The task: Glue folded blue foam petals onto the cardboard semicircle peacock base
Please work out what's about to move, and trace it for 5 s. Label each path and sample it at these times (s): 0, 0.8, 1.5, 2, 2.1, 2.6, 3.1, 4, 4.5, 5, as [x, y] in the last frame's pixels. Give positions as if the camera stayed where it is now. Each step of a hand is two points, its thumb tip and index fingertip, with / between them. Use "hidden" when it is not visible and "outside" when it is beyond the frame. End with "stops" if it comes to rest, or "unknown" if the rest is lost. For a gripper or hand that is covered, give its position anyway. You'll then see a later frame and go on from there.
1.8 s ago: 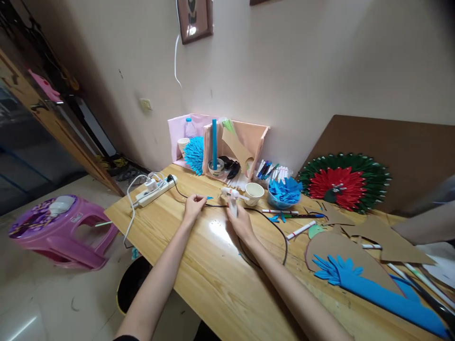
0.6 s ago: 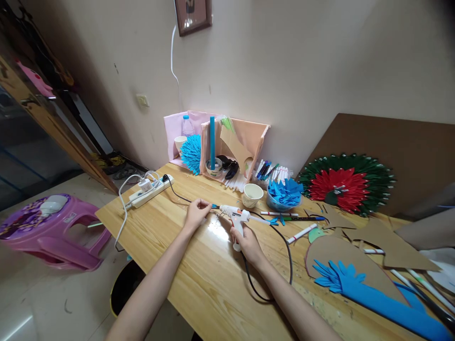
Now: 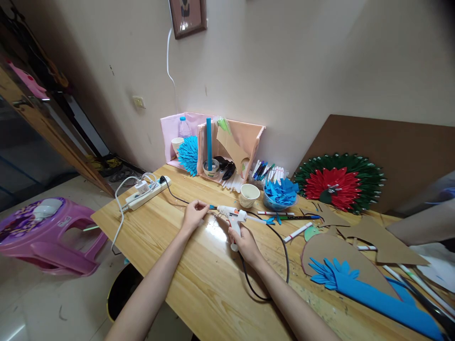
white hot glue gun: [233, 218] [234, 216] [215, 197] stops
folded blue foam petal: [212, 207] [212, 207] [195, 201] [193, 215] [197, 217] [322, 242] [323, 240] [326, 245] [326, 249] [328, 259]
curled blue foam sheet: [387, 303] [387, 303] [387, 303] [387, 303] [387, 303] [373, 300] [385, 307] [392, 318] [395, 320] [396, 320]
left hand: [211, 206]/[208, 208] [211, 205]/[207, 208] [194, 200]/[191, 202] [191, 217]/[187, 217] [195, 222]/[190, 220] [325, 243]/[313, 242] [323, 241]/[315, 238] [323, 246]/[317, 243] [325, 250]/[317, 249] [328, 256]/[321, 257]
right hand: [230, 227]/[228, 231] [229, 227]/[229, 231] [213, 204]/[212, 203] [283, 247]/[274, 236] [340, 262]/[328, 254] [390, 319]/[386, 306] [359, 273]/[353, 271] [339, 265]/[336, 265] stops

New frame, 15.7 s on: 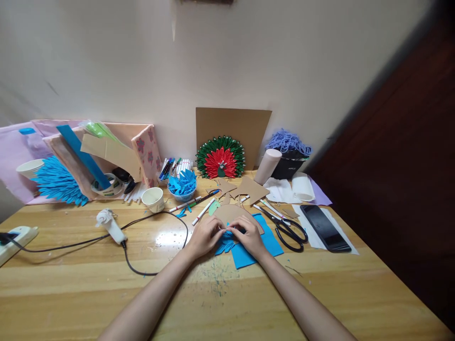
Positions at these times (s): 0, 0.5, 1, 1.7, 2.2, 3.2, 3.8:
curled blue foam sheet: [257, 243] [256, 243] [256, 243] [256, 243] [257, 244] [258, 233] [258, 233]
left hand: [225, 230]/[224, 231] [223, 232]/[227, 235] [223, 230]/[226, 234] [226, 230]/[224, 232] [202, 214]/[204, 218] [187, 214]/[186, 208] [120, 251]/[128, 261]
right hand: [229, 228]/[230, 230] [228, 231]/[228, 233] [228, 230]/[228, 232] [229, 228]/[230, 231] [233, 224]/[232, 228] [210, 228]/[206, 226] [128, 258]/[122, 260]

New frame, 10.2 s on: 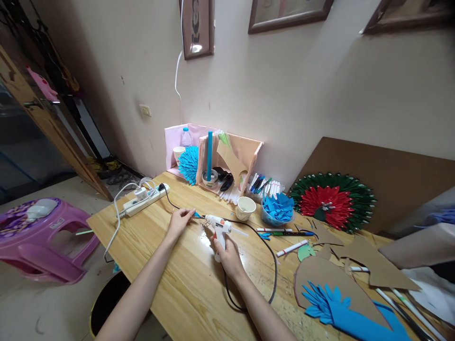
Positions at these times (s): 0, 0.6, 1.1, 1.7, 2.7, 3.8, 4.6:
white hot glue gun: [219, 228] [223, 226] [226, 224] [214, 212] [221, 215] stops
folded blue foam petal: [197, 215] [200, 210] [198, 208] [189, 208] [318, 259] [318, 272] [323, 279]
curled blue foam sheet: [370, 326] [370, 326] [370, 326] [370, 326] outside outside outside
left hand: [196, 209]/[195, 214] [198, 211]/[197, 210] [197, 211]/[196, 208] [186, 210]/[184, 207] [318, 256]/[316, 256] [312, 268]/[318, 270] [317, 274]/[324, 274]

